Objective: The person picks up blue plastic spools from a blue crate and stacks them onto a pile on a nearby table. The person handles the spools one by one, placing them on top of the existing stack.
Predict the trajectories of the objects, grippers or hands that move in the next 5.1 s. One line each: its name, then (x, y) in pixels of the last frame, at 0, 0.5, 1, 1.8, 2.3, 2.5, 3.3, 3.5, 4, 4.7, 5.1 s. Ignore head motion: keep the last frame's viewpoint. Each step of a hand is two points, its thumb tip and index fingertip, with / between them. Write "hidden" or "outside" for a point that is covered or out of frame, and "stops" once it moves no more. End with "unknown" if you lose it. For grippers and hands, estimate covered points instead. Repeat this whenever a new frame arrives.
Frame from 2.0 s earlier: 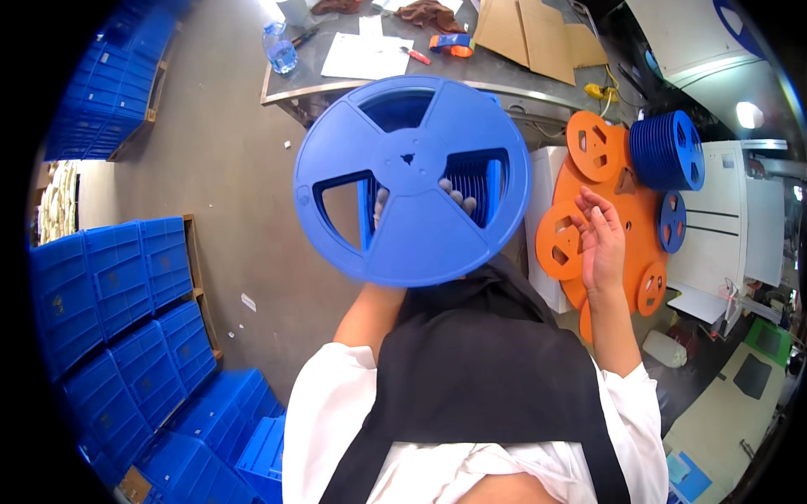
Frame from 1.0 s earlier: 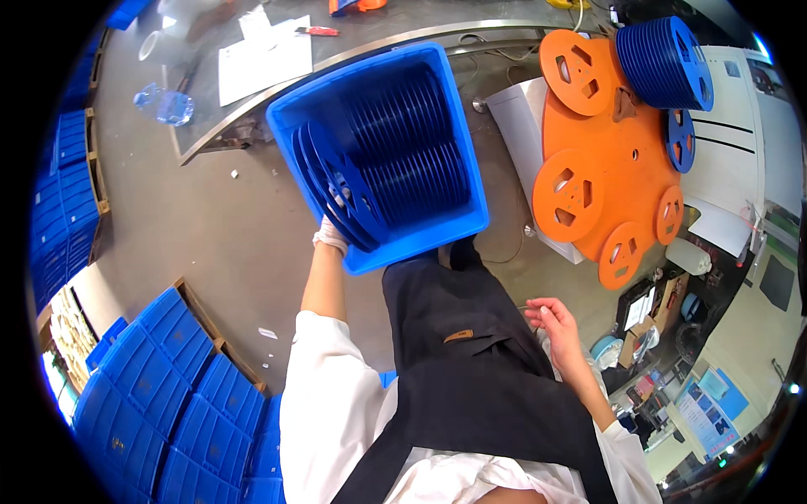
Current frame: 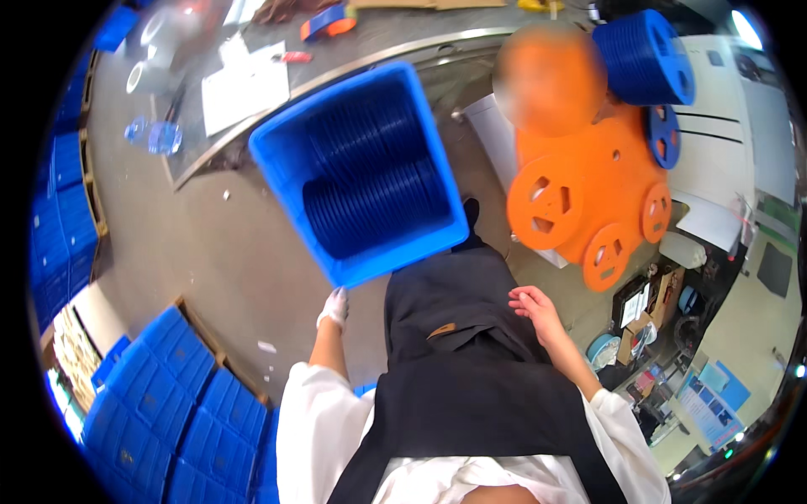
stack of blue plastic spools: (653, 57) (653, 57) (650, 56) (630, 82) (474, 224) (439, 264) (454, 271) (458, 266) (461, 270) (464, 268) (465, 256)
left hand: (345, 286)/(350, 291) (363, 288)/(361, 285) (407, 315)/(402, 310) (381, 295)/(380, 287) (420, 289)/(419, 242) (404, 323)/(397, 275) (397, 248)/(392, 209) (466, 305)/(478, 260) (492, 275)/(502, 231) (443, 286)/(437, 240) (390, 380)/(427, 359)
right hand: (518, 295)/(510, 294) (630, 99)/(632, 101) (612, 29)/(612, 31) (609, 115)/(610, 101) (496, 344)/(485, 315) (474, 380)/(464, 359) (504, 388)/(492, 379) (508, 385)/(495, 375) (511, 390)/(501, 380) (509, 386)/(497, 376) (501, 386)/(496, 370)

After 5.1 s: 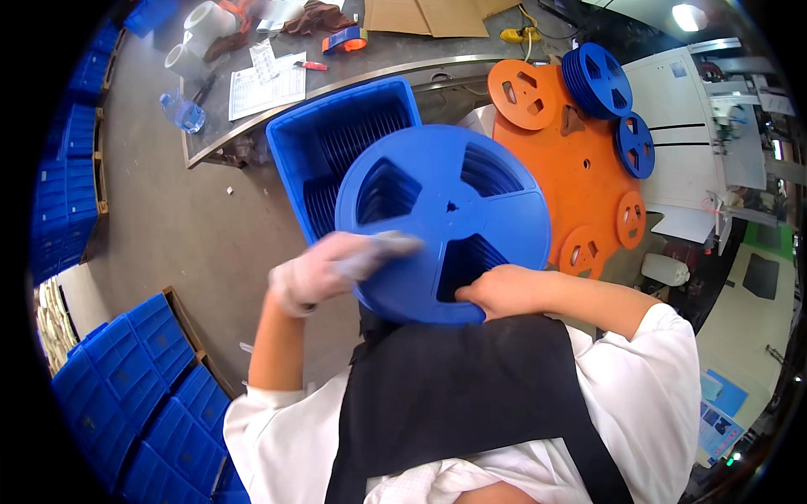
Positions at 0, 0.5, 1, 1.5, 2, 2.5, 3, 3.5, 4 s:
stack of blue plastic spools: (445, 222) (463, 161) (437, 195) (455, 182) (430, 183) (434, 192) (427, 173) (378, 201) (391, 204)
small bunch of blue plastic spools: hidden hidden hidden hidden (333, 201) (243, 248) (209, 263) (336, 218) (250, 254)
left hand: (373, 260)/(407, 247) (268, 252)/(286, 235) (391, 211)/(361, 159) (332, 220)/(313, 201) (347, 223)/(336, 201) (233, 280)/(273, 221) (203, 303)/(207, 254) (341, 240)/(325, 206) (253, 279)/(291, 240)
right hand: (476, 317)/(470, 306) (552, 163)/(522, 169) (584, 200)/(550, 217) (586, 191)/(554, 202) (476, 238)/(453, 218) (540, 203)/(509, 209) (573, 226)/(537, 228) (441, 232)/(411, 227) (425, 235)/(414, 228)

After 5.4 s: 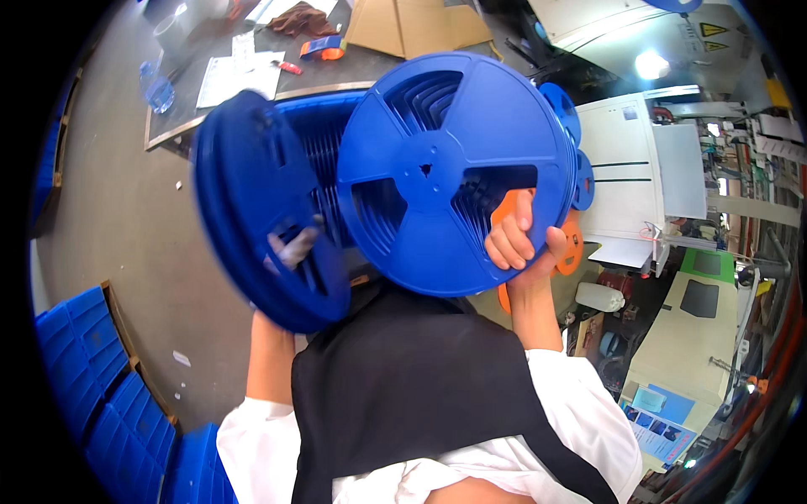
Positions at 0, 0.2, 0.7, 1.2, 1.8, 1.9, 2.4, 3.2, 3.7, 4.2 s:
stack of blue plastic spools: (451, 174) (445, 169) (431, 193) (435, 205) (418, 232) (419, 235) (416, 235) (419, 195) (438, 182) (454, 158)
small bunch of blue plastic spools: (269, 212) (379, 187) (270, 209) (243, 207) (265, 179) (265, 179) (276, 189) (274, 218) stops
left hand: (305, 230)/(312, 214) (377, 228)/(376, 215) (279, 242)/(314, 213) (227, 233)/(272, 210) (273, 188)/(274, 185) (268, 187)/(272, 186) (255, 193)/(267, 195) (248, 186)/(249, 175) (397, 180)/(387, 140) (381, 189)/(361, 169)
right hand: (562, 231)/(528, 224) (433, 252)/(415, 232) (461, 213)/(445, 197) (478, 200)/(461, 197) (442, 254)/(434, 256) (442, 258)/(434, 261) (448, 255)/(436, 262) (553, 232)/(518, 243) (562, 203)/(525, 218) (543, 175)/(500, 190)

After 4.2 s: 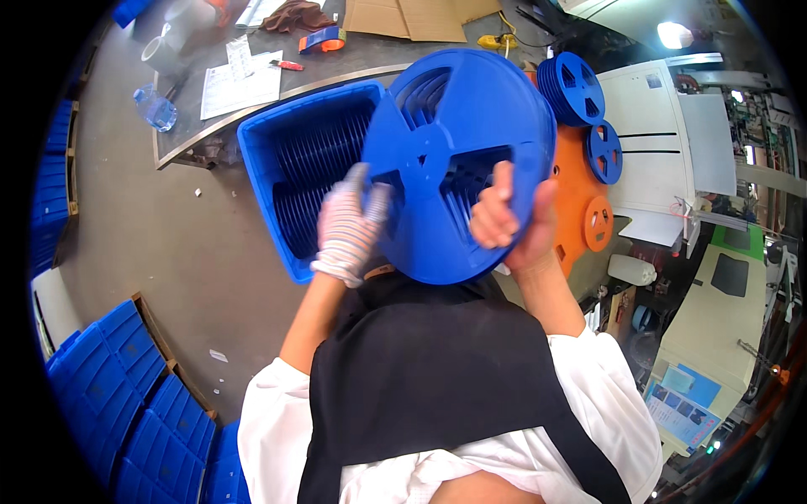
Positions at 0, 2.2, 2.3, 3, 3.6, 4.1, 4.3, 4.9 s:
stack of blue plastic spools: (454, 165) (467, 199) (469, 203) (507, 181) (458, 176) (446, 177) (477, 202) (434, 201)
small bunch of blue plastic spools: hidden (297, 233) (293, 235) (247, 257) (312, 201) (304, 222) (286, 233) (274, 214)
left hand: (387, 194)/(365, 172) (304, 259)/(345, 220) (293, 260)/(339, 221) (226, 310)/(269, 257) (341, 216)/(353, 198) (332, 246)/(357, 213) (280, 259)/(328, 222) (269, 236)/(310, 204)
right hand: (558, 179)/(509, 198) (502, 211)/(483, 202) (511, 206)/(490, 199) (617, 230)/(601, 210) (505, 247)/(472, 190) (465, 238)/(448, 202) (533, 189)/(505, 179) (438, 216)/(445, 193)

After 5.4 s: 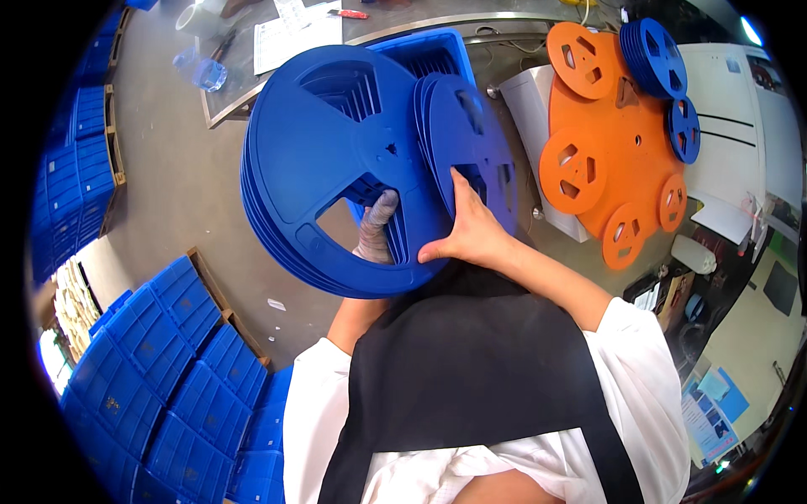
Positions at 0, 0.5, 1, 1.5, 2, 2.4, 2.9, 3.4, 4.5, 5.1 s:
stack of blue plastic spools: (469, 157) (488, 163) (488, 173) (520, 166) (555, 182) (542, 184) (529, 196) (522, 190) (479, 178) (544, 178)
small bunch of blue plastic spools: (347, 170) (368, 171) (376, 186) (377, 192) (359, 172) (348, 166) (339, 137) (345, 138) hidden hidden
left hand: (393, 189)/(414, 164) (400, 187)/(424, 166) (408, 201)/(426, 176) (380, 230)/(423, 191) (341, 216)/(399, 176) (351, 184)/(372, 173) (352, 141)/(349, 134) (328, 140)/(341, 134) (479, 200)/(450, 140) (491, 189)/(430, 149)
right hand: (418, 258)/(457, 166) (424, 252)/(463, 165) (430, 250)/(462, 167) (534, 161)/(526, 158) (596, 173)/(573, 172) (586, 187)/(567, 188) (559, 208)/(550, 214) (560, 205)/(552, 209) (617, 179)/(578, 176) (647, 204)/(590, 200)

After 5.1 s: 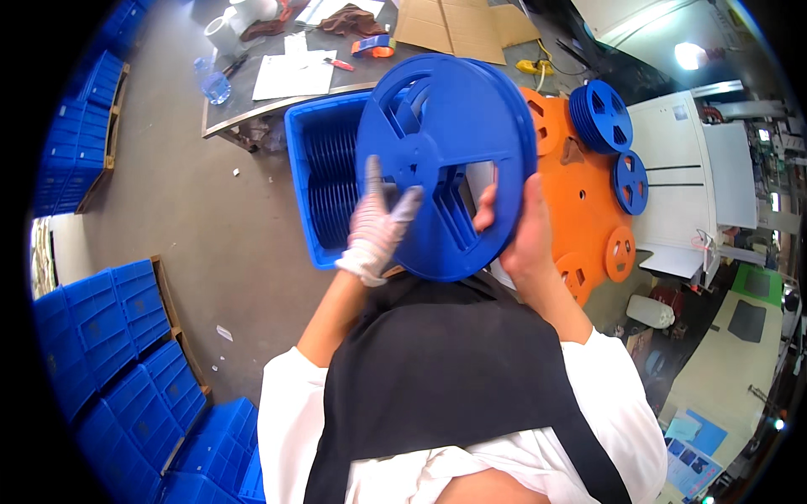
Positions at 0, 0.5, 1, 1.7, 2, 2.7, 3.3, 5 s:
stack of blue plastic spools: (444, 166) (519, 193) (520, 177) (489, 153) (474, 153) (335, 194) (306, 218) hidden
small bunch of blue plastic spools: hidden (312, 193) (300, 204) (271, 232) (318, 195) (335, 199) (295, 220) hidden
left hand: (412, 193)/(370, 164) (290, 221)/(357, 186) (274, 227)/(342, 188) (267, 243)/(305, 204) (333, 198)/(363, 187) (318, 219)/(373, 197) (313, 226)/(313, 214) (303, 240)/(305, 247)
right hand: (535, 180)/(486, 186) (576, 185)/(548, 173) (603, 193)/(581, 180) (600, 190)/(579, 180) (574, 176)/(534, 164) (532, 198)/(534, 173) (460, 245)/(451, 239) (468, 237)/(463, 236)

